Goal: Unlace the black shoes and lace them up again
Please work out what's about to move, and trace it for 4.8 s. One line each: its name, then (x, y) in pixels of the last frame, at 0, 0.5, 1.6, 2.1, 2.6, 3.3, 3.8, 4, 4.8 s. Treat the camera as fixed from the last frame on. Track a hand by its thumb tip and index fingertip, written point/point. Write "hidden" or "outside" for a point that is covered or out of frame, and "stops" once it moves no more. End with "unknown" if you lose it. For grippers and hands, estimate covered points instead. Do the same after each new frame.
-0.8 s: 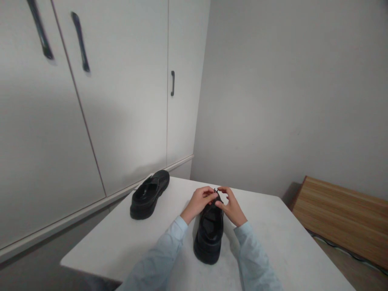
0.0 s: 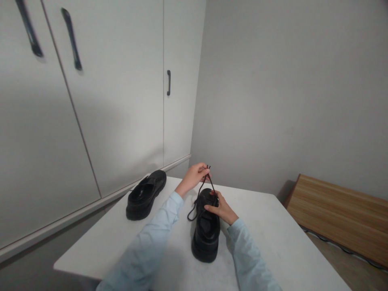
black shoelace: (204, 184) (214, 168) (220, 157) (210, 169) (189, 197) (189, 204) (190, 208) (191, 208) (193, 209)
left hand: (212, 170)/(208, 172) (218, 148)/(216, 150) (231, 115)/(230, 118) (214, 134)/(212, 136) (192, 162)/(192, 163) (197, 187)/(198, 187) (198, 199)/(201, 199) stops
right hand: (206, 207)/(210, 192) (207, 207)/(212, 192) (206, 207)/(214, 192) (206, 207)/(214, 190) (207, 208)/(208, 201) (206, 208)/(205, 199) (207, 202)/(204, 199) (209, 203)/(204, 199) (206, 205)/(205, 204)

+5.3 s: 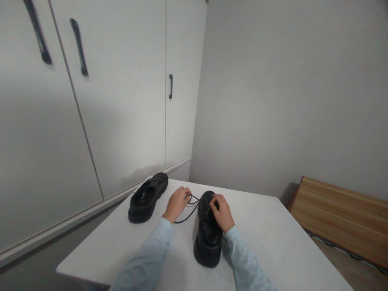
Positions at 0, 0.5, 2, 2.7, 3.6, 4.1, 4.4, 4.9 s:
black shoelace: (196, 204) (209, 200) (224, 199) (228, 202) (221, 205) (222, 212) (219, 211) (218, 210)
left hand: (188, 197)/(192, 195) (200, 197)/(201, 194) (211, 213)/(212, 198) (210, 213)/(213, 198) (212, 213)/(216, 207) stops
right hand: (212, 203)/(211, 205) (228, 190)/(229, 193) (262, 189)/(264, 191) (268, 189)/(269, 190) (220, 207)/(223, 208) (217, 207)/(221, 206) (215, 209)/(219, 206) (215, 212)/(219, 201)

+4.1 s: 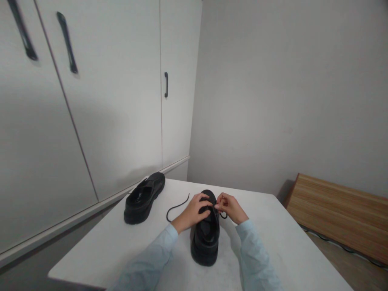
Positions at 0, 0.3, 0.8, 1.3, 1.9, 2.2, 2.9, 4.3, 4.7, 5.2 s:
black shoelace: (218, 210) (216, 210) (215, 209) (209, 204) (198, 199) (195, 199) (195, 200) (201, 207) (204, 205) (211, 200)
left hand: (210, 212)/(214, 207) (210, 212)/(213, 208) (210, 210)/(212, 208) (204, 198)/(206, 200) (185, 182)/(186, 186) (184, 180)/(185, 184) (188, 183)/(189, 186) (204, 204)/(202, 206) (202, 201)/(202, 195) (205, 216)/(205, 195)
right hand: (213, 206)/(218, 204) (211, 208)/(216, 204) (212, 211)/(216, 200) (211, 215)/(212, 197) (211, 214)/(213, 199) (211, 213)/(213, 199) (211, 213)/(213, 200) (205, 209)/(205, 210) (208, 207)/(209, 209) (217, 199)/(218, 203)

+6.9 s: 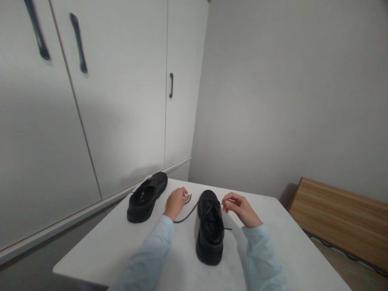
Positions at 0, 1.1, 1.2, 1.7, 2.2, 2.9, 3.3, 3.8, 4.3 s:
black shoelace: (193, 210) (200, 202) (202, 200) (212, 200) (219, 194) (221, 198) stops
left hand: (188, 195)/(187, 195) (201, 193)/(202, 195) (203, 194)/(204, 196) (209, 198)/(210, 200) (208, 198)/(211, 196) (214, 200)/(214, 198) (215, 206)/(216, 206) stops
right hand: (225, 203)/(224, 202) (220, 196)/(218, 191) (218, 198)/(216, 192) (215, 201)/(212, 201) (225, 195)/(228, 195) (222, 202)/(223, 204) (222, 202)/(223, 205) (220, 205)/(224, 207) (220, 203)/(221, 203)

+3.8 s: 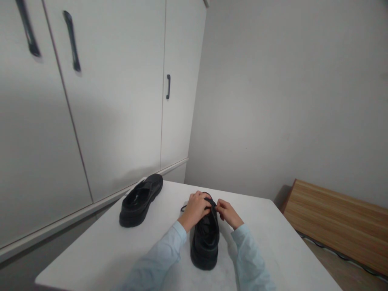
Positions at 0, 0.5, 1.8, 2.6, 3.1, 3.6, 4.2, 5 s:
black shoelace: (213, 202) (214, 203) (215, 199) (195, 197) (191, 195) (190, 193) (199, 204) (200, 208)
left hand: (211, 210)/(213, 210) (211, 209)/(212, 208) (197, 184)/(197, 187) (181, 174)/(181, 176) (173, 171)/(173, 173) (172, 171)/(172, 172) (200, 203)/(198, 202) (204, 207)/(201, 207)
right hand: (216, 208)/(219, 210) (215, 206)/(216, 206) (225, 194)/(222, 199) (216, 207)/(219, 210) (217, 210)/(219, 211) (215, 201)/(213, 203) (208, 205)/(203, 209) (208, 208)/(202, 207)

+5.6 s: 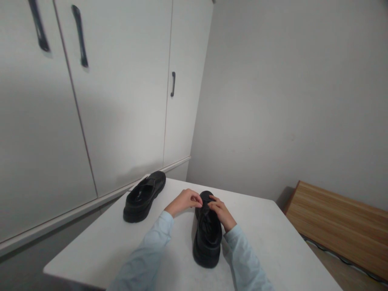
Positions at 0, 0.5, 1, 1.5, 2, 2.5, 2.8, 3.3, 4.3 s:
black shoelace: (203, 206) (205, 207) (207, 205) (223, 197) (229, 203) (226, 202) (219, 204) (216, 210) (218, 210)
left hand: (202, 207)/(203, 206) (204, 208)/(201, 201) (201, 199)/(199, 201) (209, 207)/(208, 199) (209, 216)/(212, 203) (210, 217)/(213, 200) (212, 214)/(212, 204) (214, 216)/(212, 211) (213, 212)/(212, 212)
right hand: (209, 206)/(204, 208) (207, 209)/(205, 209) (217, 197)/(215, 201) (243, 189)/(240, 193) (259, 191)/(257, 197) (236, 194)/(237, 195) (219, 203)/(223, 208) (215, 205)/(217, 211) (214, 221)/(213, 200)

